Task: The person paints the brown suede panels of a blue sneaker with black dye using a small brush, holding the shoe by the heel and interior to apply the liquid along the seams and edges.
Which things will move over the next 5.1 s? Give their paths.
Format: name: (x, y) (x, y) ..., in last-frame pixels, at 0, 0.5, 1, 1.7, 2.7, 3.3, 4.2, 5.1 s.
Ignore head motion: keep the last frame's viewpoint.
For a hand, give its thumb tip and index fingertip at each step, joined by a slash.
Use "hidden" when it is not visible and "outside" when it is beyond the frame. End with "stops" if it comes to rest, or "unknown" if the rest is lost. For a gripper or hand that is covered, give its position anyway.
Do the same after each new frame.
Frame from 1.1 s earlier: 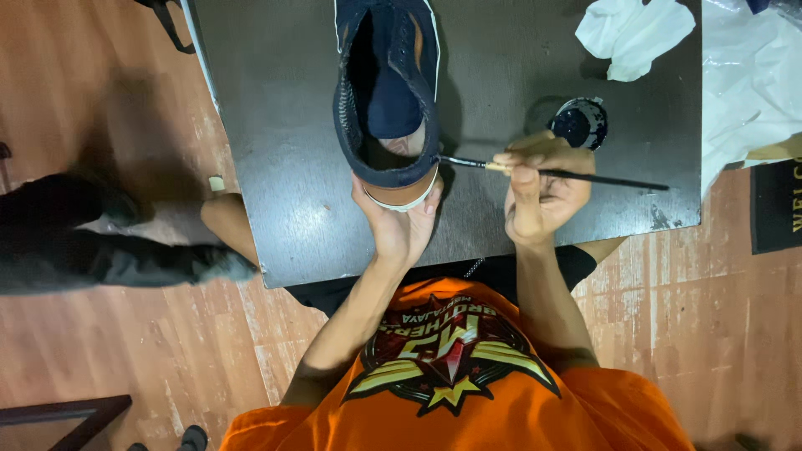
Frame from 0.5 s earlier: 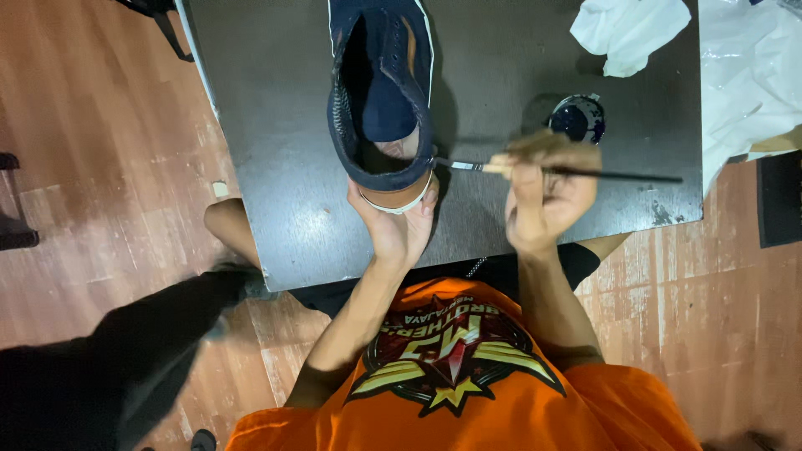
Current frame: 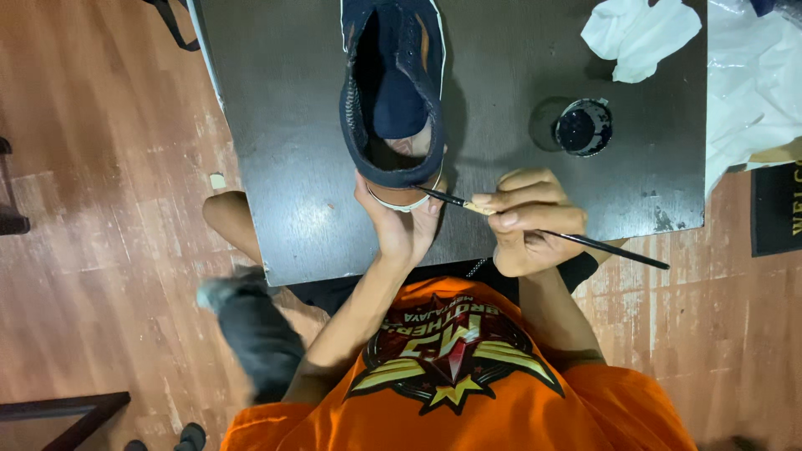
blue sneaker with brown suede panels: (392, 86) (393, 87) (395, 85) (396, 85) (402, 76) (404, 74) (398, 89) (401, 87)
small black-handled paintbrush: (535, 225) (542, 215) (556, 175) (551, 199) (635, 180) (667, 173) (582, 167) (574, 148)
left hand: (358, 169)/(405, 167) (362, 172)/(405, 167) (359, 172)/(408, 170) (360, 164)/(407, 163) (367, 173)/(425, 136) (371, 177)/(429, 138) (353, 171)/(409, 167) (359, 174)/(415, 171)
right hand: (492, 211)/(500, 222) (498, 198)/(508, 209) (509, 164)/(514, 166) (500, 184)/(505, 196) (622, 150)/(605, 159) (644, 144)/(629, 158) (564, 163)/(579, 152) (527, 145)/(530, 147)

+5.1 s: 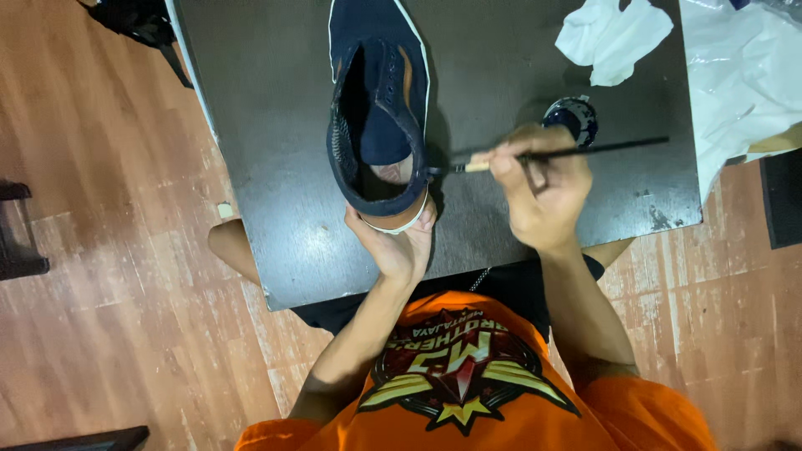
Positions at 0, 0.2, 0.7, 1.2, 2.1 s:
small black-handled paintbrush: (546, 155) (543, 144) (534, 139) (502, 190) (562, 181)
right hand: (500, 156)/(504, 158) (498, 135)/(501, 142) (478, 127)/(481, 137) (458, 143)/(454, 165) (510, 185)/(509, 185)

